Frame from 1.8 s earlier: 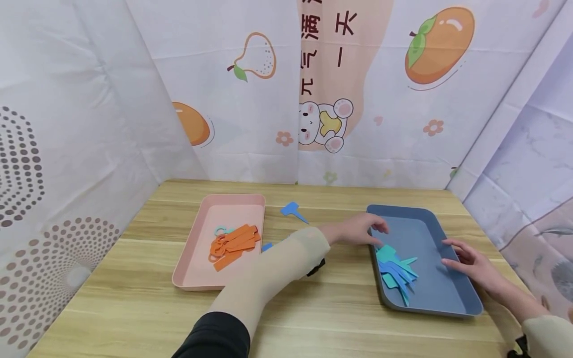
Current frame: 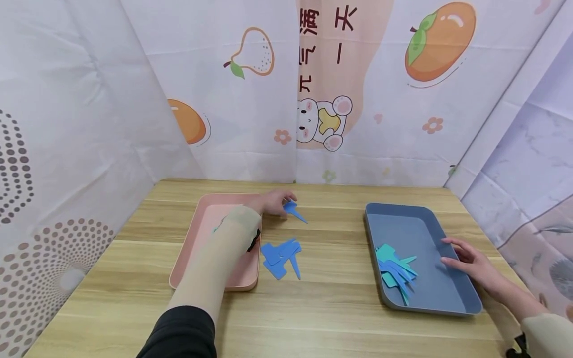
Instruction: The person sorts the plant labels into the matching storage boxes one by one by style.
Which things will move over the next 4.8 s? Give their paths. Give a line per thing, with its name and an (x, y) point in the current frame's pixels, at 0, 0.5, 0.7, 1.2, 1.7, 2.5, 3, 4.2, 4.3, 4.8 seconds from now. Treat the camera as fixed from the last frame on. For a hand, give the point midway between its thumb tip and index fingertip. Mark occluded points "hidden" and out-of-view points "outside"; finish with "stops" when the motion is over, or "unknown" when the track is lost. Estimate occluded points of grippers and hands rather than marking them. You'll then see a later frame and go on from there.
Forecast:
blue T-shaped plant label: (292, 210) (297, 218) (298, 218) (298, 224) (301, 219) (359, 218) (386, 242) (389, 258) stops
left hand: (291, 210) (294, 218) (295, 220) (295, 227) (301, 214) (357, 213) (389, 238) (348, 238) (336, 235) (294, 244)

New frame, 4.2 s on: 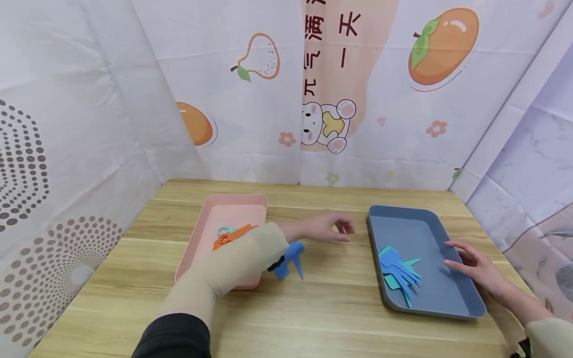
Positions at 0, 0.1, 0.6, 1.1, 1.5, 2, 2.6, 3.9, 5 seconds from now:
blue T-shaped plant label: (273, 251) (273, 251) (273, 251) (273, 251) (284, 250) (285, 244) (288, 241) (307, 235) (379, 239)
blue T-shaped plant label: (295, 253) (295, 253) (295, 253) (297, 250) (305, 247) stops
blue T-shaped plant label: (282, 270) (282, 270) (282, 270) (282, 270) (298, 262) stops
left hand: (350, 239) (338, 236) (297, 244) (298, 254) (310, 252) (295, 249) (295, 244) (309, 230) (377, 237)

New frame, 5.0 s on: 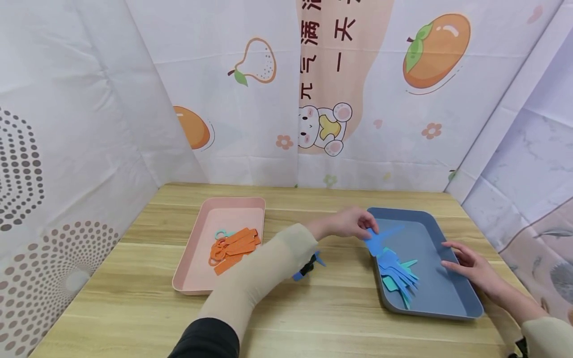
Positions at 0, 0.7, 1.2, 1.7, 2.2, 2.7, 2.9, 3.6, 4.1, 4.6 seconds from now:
blue T-shaped plant label: (377, 241) (392, 269) (389, 263) stops
blue T-shaped plant label: (320, 261) (320, 261) (320, 261) (320, 261) (320, 261) (304, 247) (305, 244) (315, 219) (336, 222) (372, 230)
left hand: (374, 238) (394, 265) (392, 256) (344, 244) (306, 246) (305, 250) (304, 248) (315, 219) (338, 219) (375, 226)

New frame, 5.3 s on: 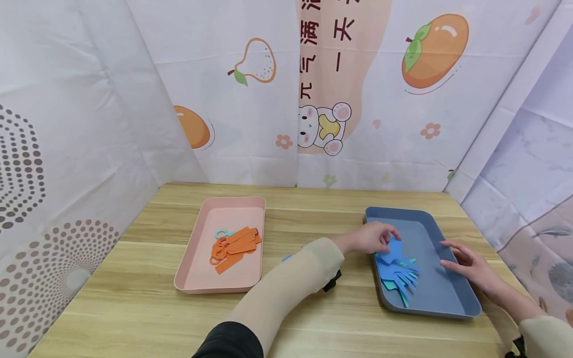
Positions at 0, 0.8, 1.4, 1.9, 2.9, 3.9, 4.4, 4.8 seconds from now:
blue T-shaped plant label: (286, 258) (286, 258) (286, 258) (286, 258) (288, 266) (287, 263) (310, 248) (339, 233)
left hand: (396, 249) (390, 248) (342, 249) (302, 255) (297, 259) (290, 260) (313, 242) (340, 227)

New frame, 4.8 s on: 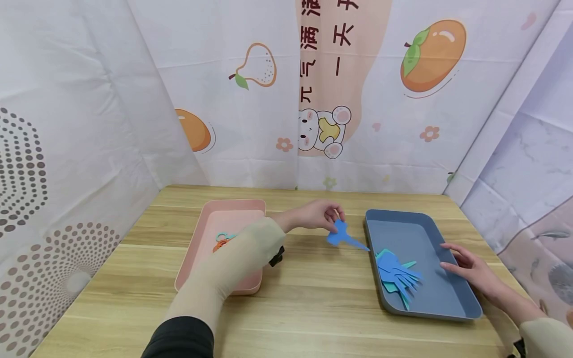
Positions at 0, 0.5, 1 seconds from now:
blue T-shaped plant label: (340, 235) (378, 243) (393, 261)
left hand: (340, 229) (377, 237) (393, 255)

